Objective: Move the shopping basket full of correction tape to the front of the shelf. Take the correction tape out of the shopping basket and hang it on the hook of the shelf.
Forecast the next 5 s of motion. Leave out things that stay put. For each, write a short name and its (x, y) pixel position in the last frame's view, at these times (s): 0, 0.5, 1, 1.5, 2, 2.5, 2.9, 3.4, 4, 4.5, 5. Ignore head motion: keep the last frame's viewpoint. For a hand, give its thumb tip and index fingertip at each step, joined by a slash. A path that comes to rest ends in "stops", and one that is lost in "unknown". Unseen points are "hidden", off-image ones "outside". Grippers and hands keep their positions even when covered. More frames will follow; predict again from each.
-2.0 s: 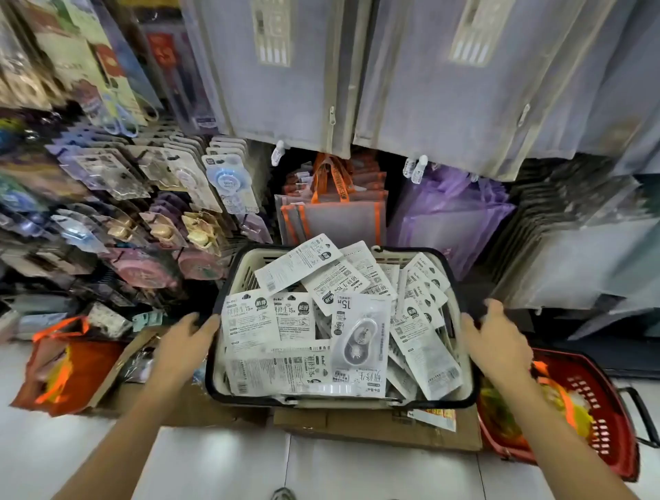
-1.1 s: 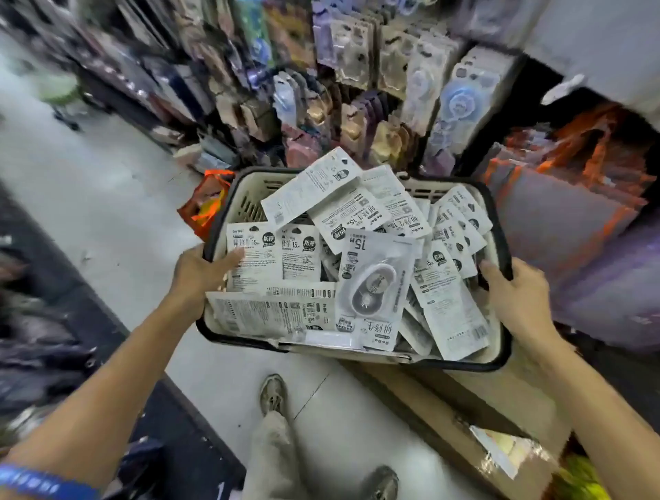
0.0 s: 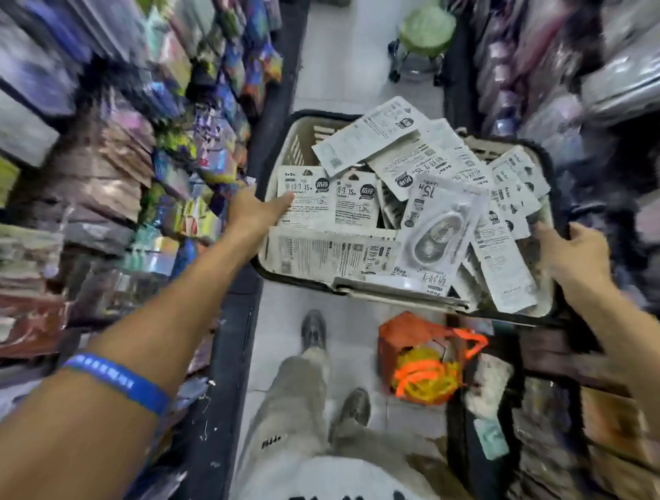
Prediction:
beige shopping basket with black rim: (407, 216) outside outside outside outside (341, 0) (330, 29) (335, 23) stops
white correction tape pack: (369, 135) (369, 135) (369, 135) (369, 135) (369, 135) (369, 135) (369, 135) (369, 135) (309, 29) (318, 20) outside
white correction tape pack: hidden hidden hidden hidden hidden hidden hidden hidden (319, 19) (316, 18) outside
left hand: (291, 195)/(282, 195) outside outside outside outside (326, 24)/(337, 37) (324, 59)/(327, 69) (338, 30)/(329, 33) (327, 48)/(321, 46) (312, 16)/(315, 23) outside
right hand: (536, 225)/(538, 247) outside outside outside outside outside (329, 1)/(332, 5) (340, 2)/outside (342, 39)/(333, 43) (333, 4)/(326, 6) outside

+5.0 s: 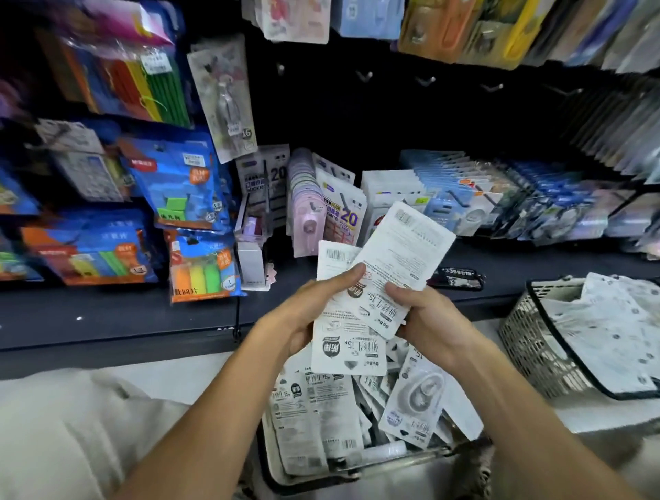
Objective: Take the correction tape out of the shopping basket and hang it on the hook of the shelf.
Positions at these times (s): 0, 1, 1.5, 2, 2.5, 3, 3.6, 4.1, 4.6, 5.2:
white correction tape pack: (349, 314) (368, 287) (321, 273) (263, 283) (232, 291) (264, 311) hidden hidden hidden (208, 164)
white correction tape pack: (400, 266) (367, 282) (359, 284) (300, 309) (276, 305) (283, 329) (273, 294) (227, 282) hidden hidden
white correction tape pack: (338, 412) (338, 412) (338, 412) (338, 412) (325, 401) (310, 313) (301, 317) (267, 308) (279, 290) (244, 171)
white correction tape pack: hidden hidden hidden hidden hidden hidden (334, 411) (318, 392) (313, 282) (299, 157)
left hand: (370, 281)/(374, 288) (357, 304)/(363, 267) (326, 267)/(324, 257) (299, 298)/(287, 287) (276, 298)/(264, 286) (299, 322)/(279, 300) (286, 296)/(293, 294) (279, 304)/(260, 283) (295, 284)/(267, 261) (267, 163)/(239, 139)
right hand: (383, 288)/(372, 274) (404, 244)/(380, 275) (365, 291)/(370, 269) (345, 400)/(361, 388) (326, 413)/(344, 367) (311, 325)/(319, 326) (310, 326)/(332, 276) (298, 429)/(308, 416) (326, 268)/(320, 271) (322, 171)/(310, 172)

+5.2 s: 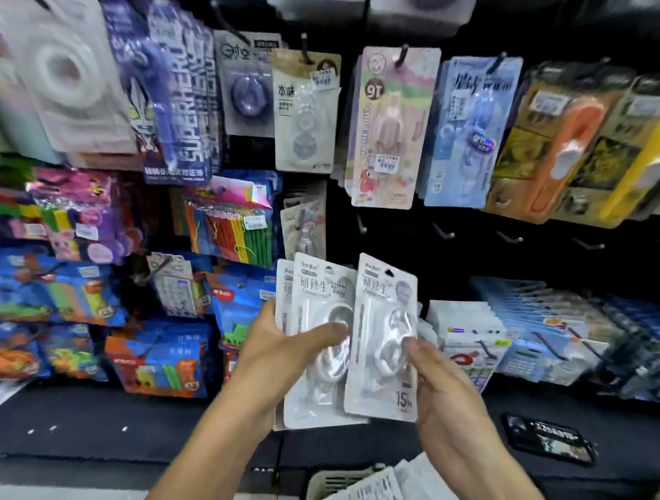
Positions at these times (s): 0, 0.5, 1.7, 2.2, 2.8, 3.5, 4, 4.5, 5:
white correction tape pack: (285, 320) (220, 269) hidden (290, 294) (325, 283) (357, 241) hidden hidden hidden
white correction tape pack: (322, 342) (283, 303) (288, 306) (372, 291) (330, 284) (352, 248) stops
white correction tape pack: (384, 338) (373, 289) (364, 262) (364, 262) hidden hidden hidden hidden hidden
left hand: (346, 335)/(318, 297) (293, 304)/(278, 266) (301, 292)/(288, 268) (283, 270)/(289, 259) (321, 265)/(321, 253) (338, 340)/(330, 301) outside outside outside
right hand: (404, 343)/(387, 335) (396, 273)/(403, 276) (378, 292)/(392, 273) (398, 298)/(393, 302) (343, 316)/(339, 306) (381, 365)/(388, 341) outside outside/(481, 499) outside

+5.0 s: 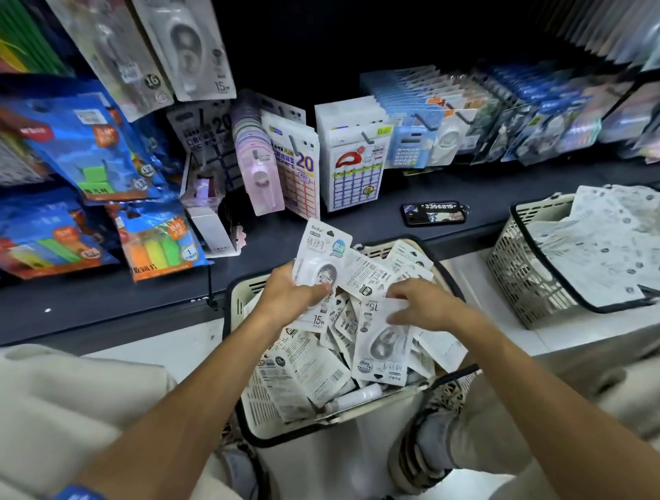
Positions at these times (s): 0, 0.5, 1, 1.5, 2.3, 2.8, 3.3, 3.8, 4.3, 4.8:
white correction tape pack: (320, 273) (298, 258) hidden hidden hidden hidden hidden hidden hidden hidden
white correction tape pack: (383, 341) (346, 245) (306, 284) (293, 282) hidden hidden hidden hidden hidden hidden
white correction tape pack: hidden hidden (379, 298) (377, 288) (297, 296) (276, 287) (301, 247) (261, 232) hidden hidden
white correction tape pack: (366, 276) (366, 276) (366, 276) (366, 276) (356, 262) (341, 246) (311, 293) (308, 258) (296, 265) (281, 228)
white correction tape pack: hidden hidden hidden hidden hidden hidden hidden hidden (378, 285) (355, 231)
left hand: (330, 286)/(324, 274) (300, 238)/(317, 246) (326, 285)/(307, 265) (314, 284)/(294, 265) (314, 277)/(293, 266) (292, 270)/(270, 258) (321, 264)/(328, 262) (314, 258)/(312, 248) (307, 264)/(290, 247) (303, 240)/(282, 214)
right hand: (389, 322)/(388, 309) (347, 283)/(351, 268) (378, 307)/(366, 277) (389, 261)/(385, 264) (400, 293)/(373, 262) (382, 268)/(369, 266) (324, 258)/(325, 247) (355, 211)/(341, 227) (410, 308)/(378, 285) (359, 184)/(347, 189)

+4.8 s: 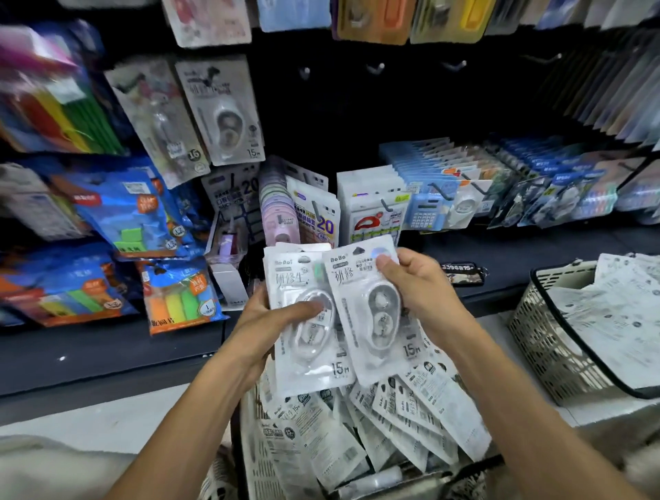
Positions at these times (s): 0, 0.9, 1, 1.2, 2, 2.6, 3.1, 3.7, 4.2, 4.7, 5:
white correction tape pack: hidden hidden hidden hidden hidden hidden hidden hidden hidden (89, 143) (114, 145)
white correction tape pack: hidden hidden hidden hidden hidden (77, 154) (83, 144) (88, 146) (137, 142) (224, 142) (201, 103)
white correction tape pack: (307, 322) (115, 173) (100, 182) (77, 175) (121, 161) (213, 144) (212, 127) (217, 138) (172, 65) hidden hidden
white correction tape pack: (376, 309) (214, 132) (198, 123) (197, 125) (94, 10) (94, 10) hidden hidden hidden hidden hidden
left hand: (322, 314)/(301, 280) (111, 155)/(121, 137) (101, 164)/(114, 137) (90, 177)/(110, 142) (136, 147)/(140, 127) (63, 130)/(61, 112) (72, 123)/(65, 100) (74, 121)/(67, 98) (115, 119)/(135, 116) (79, 124)/(81, 106) (118, 117)/(101, 108)
right hand: (379, 256)/(367, 260) (221, 141)/(236, 118) (209, 131)/(221, 112) (215, 126)/(225, 123) (129, 186)/(149, 166) (221, 148)/(236, 147) (215, 131)/(226, 128) (227, 144)/(239, 134) (185, 142)/(181, 150) (247, 146)/(252, 159) (215, 165)/(236, 148)

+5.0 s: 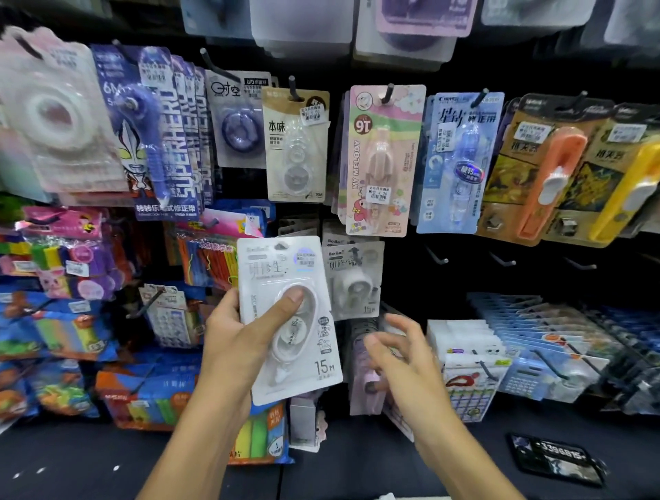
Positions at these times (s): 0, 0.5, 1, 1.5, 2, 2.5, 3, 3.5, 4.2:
white correction tape pack: hidden (278, 304) (293, 300) (365, 319) (355, 293) (347, 268) stops
white correction tape pack: (291, 318) (366, 315) (353, 282) hidden hidden hidden hidden hidden hidden
left hand: (310, 305)/(284, 282) (281, 293)/(275, 274) (291, 289)/(288, 274) (301, 279)/(293, 255) (309, 283)/(306, 247) (312, 291)/(306, 245) (399, 466)/(393, 404) outside outside
right hand: (359, 337)/(372, 317) (385, 330)/(379, 335) (343, 339)/(363, 308) (388, 322)/(383, 300) (374, 347)/(362, 308) (354, 309)/(330, 278) outside outside outside

